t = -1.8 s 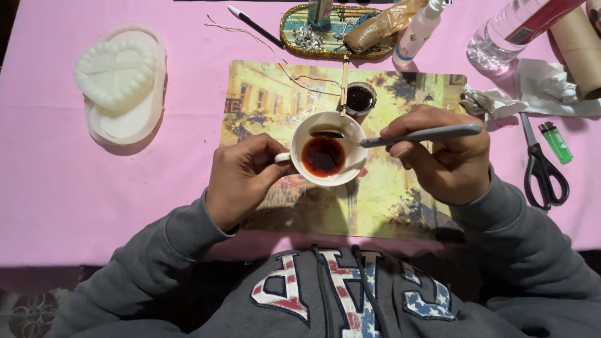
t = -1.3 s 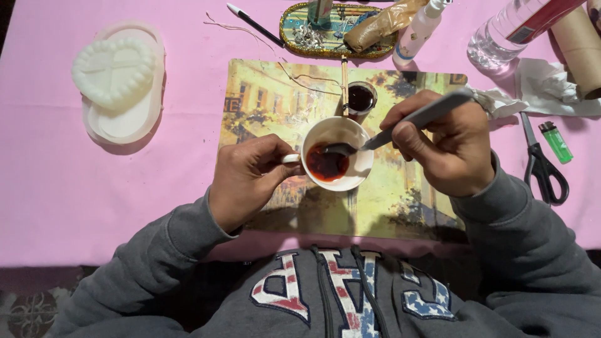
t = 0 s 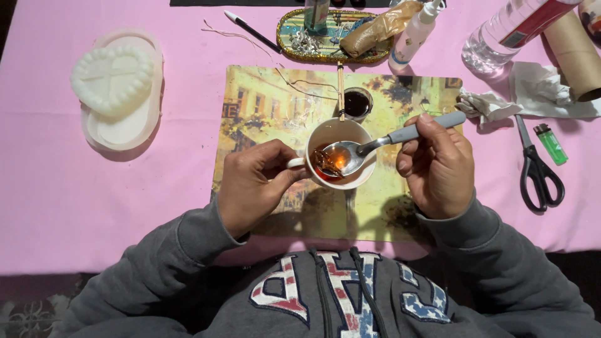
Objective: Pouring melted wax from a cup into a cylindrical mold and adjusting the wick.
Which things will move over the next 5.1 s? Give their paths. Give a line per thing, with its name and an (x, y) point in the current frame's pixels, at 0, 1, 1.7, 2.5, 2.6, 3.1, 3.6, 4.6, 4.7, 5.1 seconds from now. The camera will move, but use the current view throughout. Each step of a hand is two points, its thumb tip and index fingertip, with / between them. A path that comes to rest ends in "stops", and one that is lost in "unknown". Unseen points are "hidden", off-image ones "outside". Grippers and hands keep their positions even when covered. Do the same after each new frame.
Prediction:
white ceramic cup: (340, 154) (348, 187) (351, 198) (352, 198) (351, 198) (350, 190) (350, 180) (349, 169) stops
metal spoon with gray handle: (390, 139) (458, 102) (478, 60) (487, 47) (486, 48) (498, 64) (431, 163) (405, 202) (398, 208) (414, 160)
left hand: (302, 169)/(299, 166) (300, 194)/(300, 187) (301, 200)/(303, 192) (302, 201)/(304, 193) (301, 200)/(304, 193) (300, 194)/(302, 186) (299, 185)/(298, 177) (296, 173)/(300, 165) stops
right hand: (431, 118)/(417, 125) (519, 65)/(493, 84) (530, 12)/(500, 47) outside/(520, 18) outside/(525, 19) (581, 24)/(551, 59) (452, 175)/(441, 156) (425, 235)/(404, 208) (431, 236)/(400, 216) (421, 180)/(415, 157)

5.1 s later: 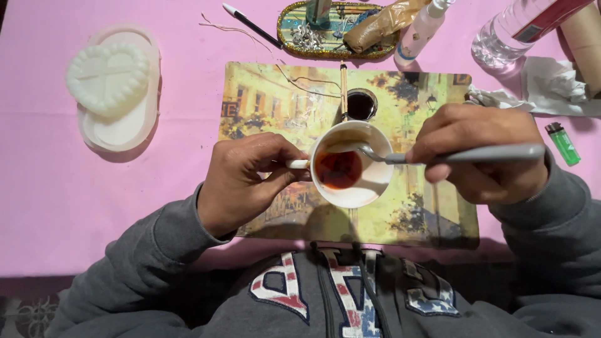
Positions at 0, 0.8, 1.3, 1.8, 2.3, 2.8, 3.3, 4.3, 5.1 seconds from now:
white ceramic cup: (351, 164) (348, 159) (350, 160) (351, 165) (356, 172) (357, 182) (358, 181) (355, 173) (356, 161)
metal spoon with gray handle: (418, 156) (404, 158) (398, 147) (417, 136) (432, 132) (464, 64) (484, 61) (479, 58) (427, 142)
left hand: (299, 170)/(301, 162) (296, 168)/(301, 161) (305, 172)/(301, 166) (304, 176)/(300, 171) (307, 180)/(307, 175) (308, 187)/(310, 180) (307, 185)/(309, 177) (307, 182)/(306, 175) (305, 169)/(304, 163)
right hand: (424, 177)/(419, 153) (437, 142)/(421, 149) (442, 127)/(424, 135) (466, 111)/(444, 119) (481, 103)/(461, 113) (523, 30)/(499, 54) (550, 26)/(518, 52) (545, 27)/(520, 61) (447, 141)/(436, 129)

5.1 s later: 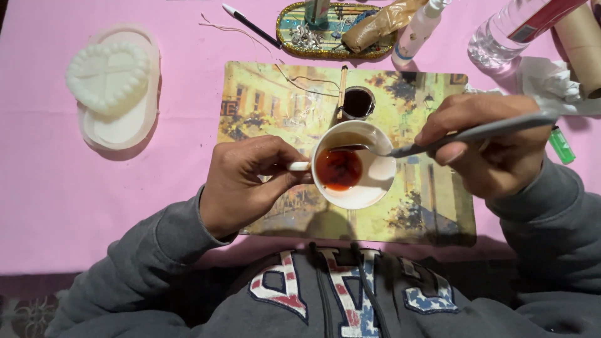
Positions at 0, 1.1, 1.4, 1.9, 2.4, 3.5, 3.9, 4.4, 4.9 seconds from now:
white ceramic cup: (352, 164) (350, 159) (352, 162) (353, 170) (355, 180) (355, 173) (352, 170) (351, 175) (352, 165)
metal spoon with gray handle: (423, 146) (394, 140) (397, 132) (450, 100) (471, 58) (427, 156) (406, 167) (398, 154) (396, 141)
left hand: (301, 173)/(301, 166) (303, 170)/(301, 164) (307, 173)/(303, 167) (305, 180)/(303, 174) (307, 186)/(307, 179) (309, 179)/(305, 172) (306, 178)/(302, 172) (304, 180)/(304, 173) (304, 173)/(304, 168)
right hand: (442, 146)/(432, 133) (438, 114)/(421, 123) (441, 105)/(423, 116) (510, 65)/(484, 96) (538, 16)/(497, 50) (451, 166)/(433, 150) (411, 193)/(403, 167) (429, 128)/(408, 135) (436, 106)/(419, 122)

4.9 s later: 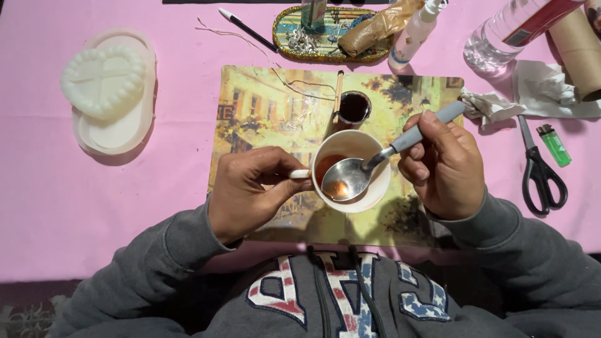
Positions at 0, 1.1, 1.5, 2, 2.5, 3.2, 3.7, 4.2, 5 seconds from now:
white ceramic cup: (350, 172) (348, 182) (349, 185) (347, 180) (350, 175) (353, 170) (354, 168) (353, 171) (350, 166)
metal spoon with gray handle: (393, 147) (451, 78) (461, 68) (480, 61) (455, 142) (425, 166) (417, 216) (413, 217) (411, 165)
right hand: (432, 114)/(416, 129) (510, 44)/(484, 75) (523, 31)/(484, 62) (565, 34)/(520, 64) (524, 118)/(490, 115) (451, 165)/(439, 148) (438, 255)/(428, 208) (444, 253)/(413, 232) (447, 152)/(431, 158)

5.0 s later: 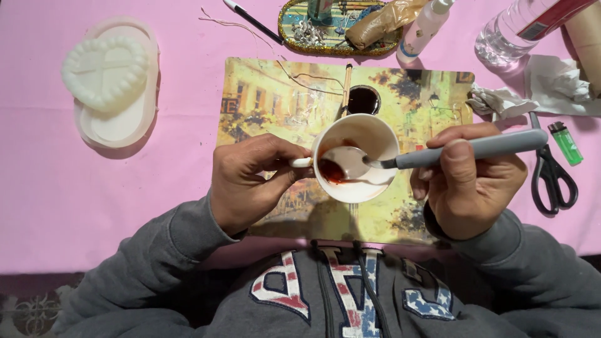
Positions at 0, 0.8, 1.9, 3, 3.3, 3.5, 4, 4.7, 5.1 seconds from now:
white ceramic cup: (355, 159) (354, 157) (360, 180) (357, 170) (356, 169) (359, 169) (358, 166) stops
metal spoon with gray handle: (418, 159) (414, 154) (475, 101) (486, 122) (445, 160) (431, 151) (416, 149) (419, 144) (451, 141)
left hand: (302, 167)/(305, 157) (311, 170)/(306, 165) (314, 189)/(311, 183) (305, 176)/(307, 170) (298, 174)/(303, 165) (300, 173)/(304, 163) stops
right hand: (457, 145)/(439, 151) (466, 132)/(447, 141) (531, 101)/(506, 96) (588, 85)/(536, 113) (479, 173)/(458, 142) (470, 147)/(445, 132) (460, 131)/(434, 140) (485, 106)/(445, 130) (514, 116)/(473, 133)

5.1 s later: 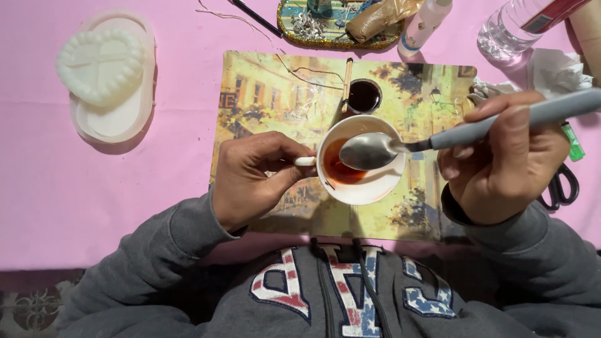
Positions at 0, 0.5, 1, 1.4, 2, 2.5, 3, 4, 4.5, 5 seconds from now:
metal spoon with gray handle: (455, 136) (435, 155) (450, 161) (445, 237) (428, 197) (440, 161) (432, 137) (420, 137) (416, 136) (442, 114)
right hand: (519, 111)/(477, 129) (495, 136)/(460, 141) (521, 155)/(479, 142) (499, 291)/(463, 235) (463, 225)/(433, 188) (504, 149)/(459, 139) (499, 95)/(452, 121) (476, 90)/(442, 112) (469, 88)/(437, 109) (503, 69)/(466, 99)

